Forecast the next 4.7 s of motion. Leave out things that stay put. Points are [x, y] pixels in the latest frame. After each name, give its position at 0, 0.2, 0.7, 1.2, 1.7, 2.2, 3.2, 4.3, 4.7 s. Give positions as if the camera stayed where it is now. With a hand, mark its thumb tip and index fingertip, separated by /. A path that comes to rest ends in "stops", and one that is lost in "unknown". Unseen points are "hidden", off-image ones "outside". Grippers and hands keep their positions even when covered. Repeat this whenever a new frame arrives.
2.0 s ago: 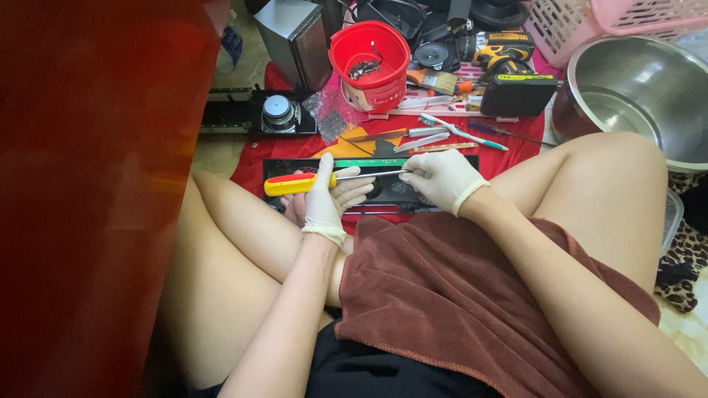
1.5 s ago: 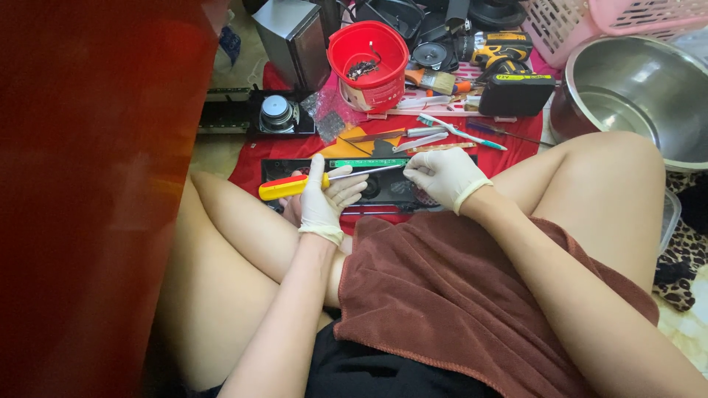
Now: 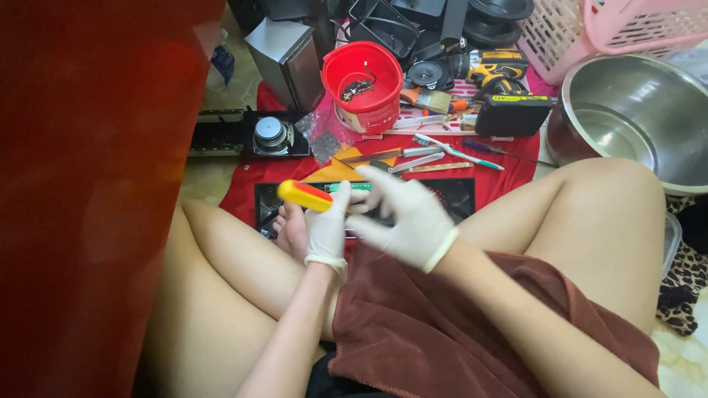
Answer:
yellow and red screwdriver: [325, 203] [335, 207] [363, 215] [367, 216] [367, 215] [367, 215] [396, 180] [341, 185] [337, 189]
left hand: [350, 181]/[358, 192] [363, 202]/[363, 207] [382, 213]/[379, 209] [384, 216]/[380, 209] [384, 221]/[381, 210] [385, 226]/[380, 211] [371, 222]/[352, 183] [327, 210]/[313, 174] [328, 210]/[312, 173]
right hand: [352, 226]/[357, 170] [348, 248]/[350, 179] [355, 228]/[360, 202] [355, 230]/[361, 206] [356, 228]/[363, 207] [356, 229]/[365, 209] [382, 175]/[397, 167] [336, 185]/[343, 158] [327, 188]/[340, 165]

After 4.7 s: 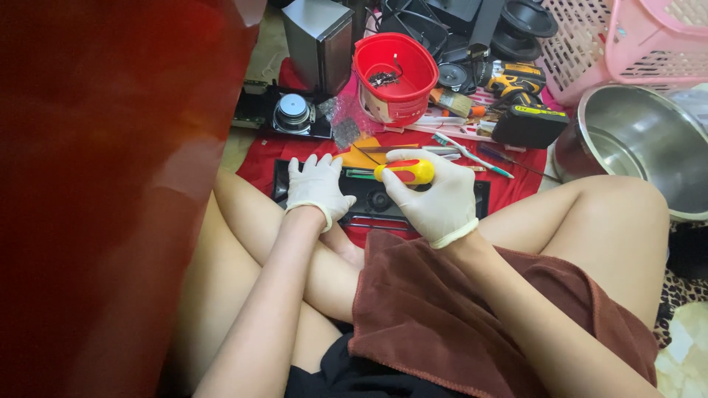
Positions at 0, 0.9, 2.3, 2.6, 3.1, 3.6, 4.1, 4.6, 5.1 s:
yellow and red screwdriver: [388, 174] [358, 135] [346, 129] [343, 126] [351, 132] [352, 130] [354, 133] stops
left hand: [352, 197]/[338, 159] [367, 167]/[359, 158] [356, 150]/[352, 148] [356, 148]/[351, 149] [350, 151]/[345, 155] [354, 155]/[347, 150] [359, 151]/[354, 145] [366, 151]/[358, 162] [365, 149]/[360, 162]
right hand: [379, 172]/[394, 151] [346, 111]/[380, 92] [342, 124]/[345, 99] [346, 141]/[327, 115] [331, 86]/[376, 81] [346, 122]/[357, 91] [372, 130]/[348, 112] [336, 102]/[370, 86] [357, 135]/[353, 106]

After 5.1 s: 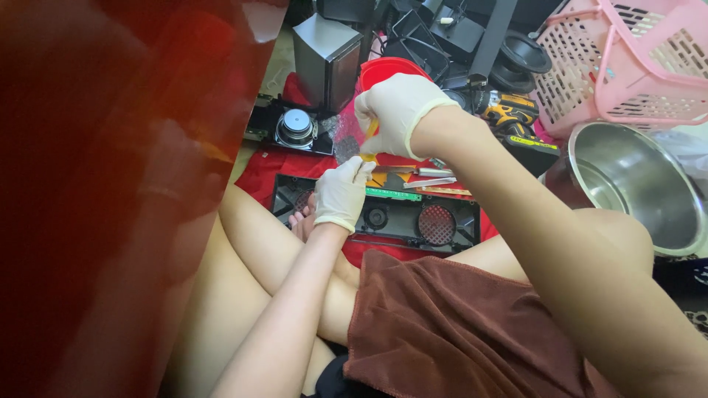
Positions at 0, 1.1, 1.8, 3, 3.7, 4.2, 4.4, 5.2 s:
right hand: [371, 150]/[367, 122] [365, 139]/[370, 118] [363, 100]/[423, 120] [367, 99]/[420, 115] [381, 132]/[386, 128] [378, 113]/[414, 127] [368, 117]/[407, 125] [355, 147]/[356, 121]

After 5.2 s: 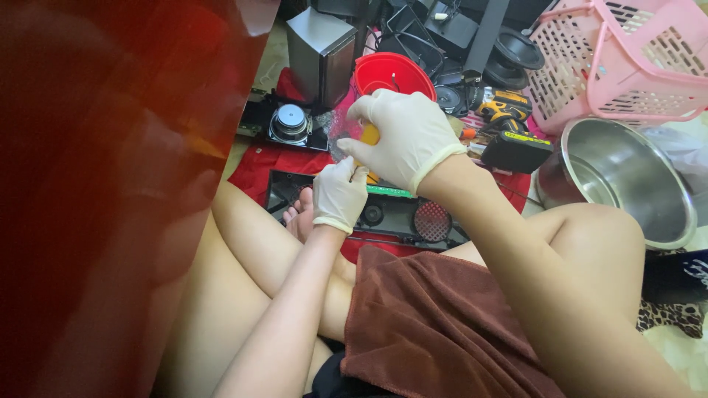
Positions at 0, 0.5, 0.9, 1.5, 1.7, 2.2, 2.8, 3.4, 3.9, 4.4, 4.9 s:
yellow and red screwdriver: [370, 142] [370, 159] [385, 159] [434, 201] [435, 207] [429, 208] [423, 212] [422, 213] [425, 214] stops
narrow green circuit board: [383, 190] [383, 190] [383, 190] [383, 190] [387, 189] [389, 192] [383, 210] stops
left hand: [366, 170]/[358, 168] [377, 169]/[372, 165] [386, 187]/[365, 146] [351, 193]/[349, 182] [350, 185]/[349, 177] [355, 182]/[351, 180] [358, 181]/[354, 178] [357, 180]/[354, 174] [406, 97]/[405, 84] [359, 189]/[357, 182] [361, 212]/[363, 198]
right hand: [352, 146]/[352, 118] [355, 140]/[373, 137] [383, 154]/[389, 146] [448, 192]/[454, 187] [448, 197]/[455, 195] [439, 199]/[446, 197] [436, 201]/[441, 198] [434, 205]/[439, 201] [435, 212]/[439, 206] stops

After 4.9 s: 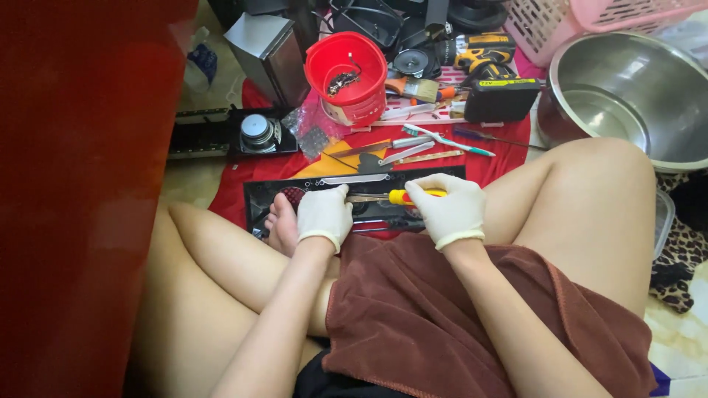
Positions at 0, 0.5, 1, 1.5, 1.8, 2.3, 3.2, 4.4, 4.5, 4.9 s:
yellow and red screwdriver: [398, 197] [397, 199] [396, 200] [396, 200] [396, 198] [397, 193] [463, 155] [430, 169] [433, 168] [433, 175]
narrow green circuit board: [365, 199] [365, 200] [366, 199] [364, 200] [366, 202] [381, 208] hidden [402, 151] stops
left hand: [347, 205]/[349, 190] [344, 210]/[342, 201] [342, 207]/[342, 201] [347, 206]/[343, 201] [347, 205]/[345, 204] [361, 211]/[363, 209] [401, 147]/[398, 139] [352, 181]/[355, 170] stops
right hand: [407, 189]/[413, 184] [408, 190]/[414, 186] [405, 192]/[412, 189] [406, 191]/[412, 186] [407, 190]/[413, 186] [411, 181]/[420, 179] [489, 142]/[494, 149] [440, 163]/[463, 149] [442, 166]/[465, 148] [446, 153]/[470, 151]

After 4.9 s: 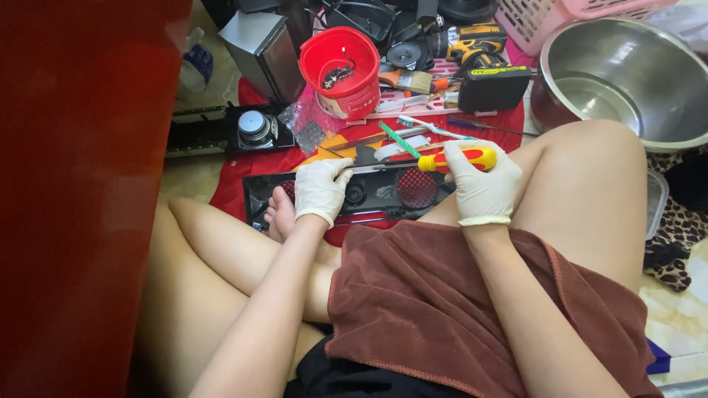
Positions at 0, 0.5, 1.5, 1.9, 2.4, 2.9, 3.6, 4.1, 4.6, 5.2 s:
yellow and red screwdriver: [427, 163] [429, 163] [404, 135] [402, 129] [389, 125] [395, 124] [386, 133] [388, 135] [382, 115] [376, 92]
left hand: [351, 173]/[352, 162] [349, 173]/[350, 161] [347, 174]/[348, 162] [345, 174]/[345, 165] [345, 175]/[344, 166] [344, 173]/[346, 164] [343, 175]/[345, 166] [402, 143]/[397, 143] [401, 134]/[392, 119] [398, 125]/[392, 125]
right hand: [439, 140]/[463, 138] [438, 148]/[464, 138] [412, 118]/[426, 100] [397, 91]/[435, 92] [376, 110]/[394, 92] [400, 117]/[421, 93] [403, 137]/[394, 120] [357, 101]/[394, 112] [345, 89]/[348, 80] [358, 91]/[381, 76]

